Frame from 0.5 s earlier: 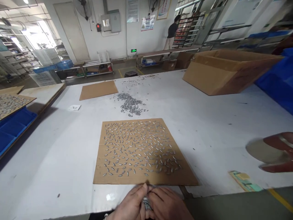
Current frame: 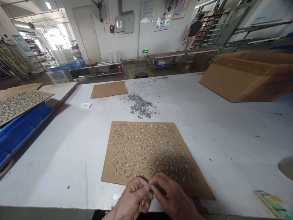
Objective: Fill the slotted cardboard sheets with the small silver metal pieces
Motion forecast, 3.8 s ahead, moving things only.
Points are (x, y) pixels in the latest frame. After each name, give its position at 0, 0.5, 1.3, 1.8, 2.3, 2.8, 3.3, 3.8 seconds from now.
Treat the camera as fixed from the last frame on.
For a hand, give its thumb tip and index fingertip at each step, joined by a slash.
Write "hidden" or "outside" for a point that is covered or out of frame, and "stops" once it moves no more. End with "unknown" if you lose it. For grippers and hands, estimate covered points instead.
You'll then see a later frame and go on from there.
handful of small silver metal pieces: (146, 196) (138, 193) (141, 205) (140, 203) (138, 203) (137, 202) (140, 204) (146, 201)
left hand: (148, 184)/(146, 190) (142, 185)/(143, 184) (146, 188)/(151, 190) (145, 187)/(150, 191) (143, 184)/(141, 191) (144, 185)/(144, 191) (146, 188)/(147, 195) (149, 194)/(149, 206)
right hand: (154, 182)/(152, 188) (161, 155)/(159, 159) (160, 164)/(160, 170) (157, 164)/(157, 170) (156, 155)/(156, 160) (158, 152)/(160, 158) (157, 157)/(157, 162) (155, 187)/(152, 193)

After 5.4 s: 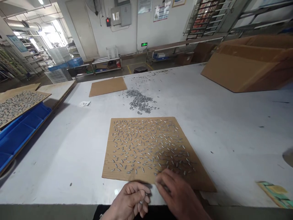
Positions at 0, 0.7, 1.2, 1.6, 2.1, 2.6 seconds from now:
handful of small silver metal pieces: (141, 201) (143, 201) (142, 195) (137, 188) (129, 188) (125, 197)
left hand: (146, 191)/(148, 192) (148, 189)/(146, 196) (143, 188)/(142, 194) (145, 189)/(141, 190) (132, 180)/(133, 177) (125, 177)/(128, 185)

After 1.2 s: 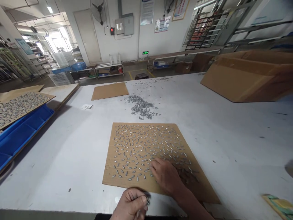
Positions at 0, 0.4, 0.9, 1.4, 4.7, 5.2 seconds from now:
handful of small silver metal pieces: (144, 204) (139, 196) (131, 195) (127, 205) hidden hidden
left hand: (145, 196)/(144, 203) (148, 197)/(144, 198) (134, 187)/(135, 184) (127, 184)/(129, 192) unknown
right hand: (153, 164)/(153, 170) (153, 198)/(150, 203) (146, 159)/(147, 165) (140, 148)/(139, 151) (160, 142)/(161, 147) (159, 135)/(162, 141)

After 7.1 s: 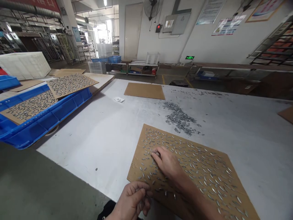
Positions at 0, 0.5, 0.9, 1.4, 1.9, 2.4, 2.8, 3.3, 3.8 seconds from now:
handful of small silver metal pieces: (141, 200) (143, 189) (136, 199) (149, 203) (140, 206) (138, 206) (143, 195) hidden hidden
left hand: (146, 188)/(146, 188) (149, 185)/(147, 187) (142, 183)/(142, 190) (148, 188)/(156, 197) (150, 197)/(150, 195) (148, 196)/(146, 197) (141, 183)/(149, 188) (140, 183)/(146, 174) (125, 171)/(130, 170)
right hand: (152, 155)/(153, 158) (153, 178)/(153, 186) (151, 159)/(150, 163) (153, 211)/(147, 209) (155, 172)/(153, 177) (153, 167)/(154, 173) (152, 194)/(150, 195) (149, 188)/(143, 192) (144, 150)/(144, 154)

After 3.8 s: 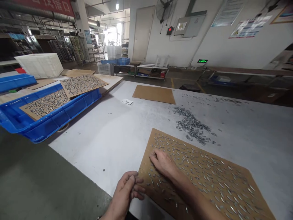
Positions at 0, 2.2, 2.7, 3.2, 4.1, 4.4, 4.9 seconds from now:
handful of small silver metal pieces: hidden (201, 128) (182, 121) (165, 129) (147, 192) (145, 203) (137, 207)
left hand: (134, 174)/(138, 174) (141, 147)/(139, 149) (177, 112)/(189, 115) unknown
right hand: (152, 154)/(152, 159) (201, 126)/(202, 129) (182, 116)/(181, 117) (168, 125)/(166, 129) (153, 180)/(152, 182) (152, 189)/(153, 196) (150, 164)/(150, 168)

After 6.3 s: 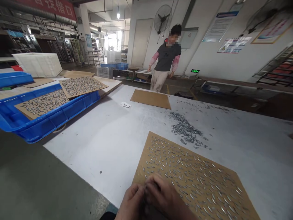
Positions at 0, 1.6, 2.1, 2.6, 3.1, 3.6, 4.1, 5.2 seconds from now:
handful of small silver metal pieces: hidden outside outside outside outside outside outside (148, 217)
left hand: (142, 184)/(146, 196) outside (152, 214)/(148, 219) (147, 207)/(147, 217) (163, 218)/outside (162, 216)/outside (161, 215)/outside (159, 211)/outside
right hand: (150, 180)/(150, 188) outside (155, 178)/(152, 182) (161, 184)/(157, 186) outside outside (167, 191)/(163, 196) (165, 194)/(162, 199)

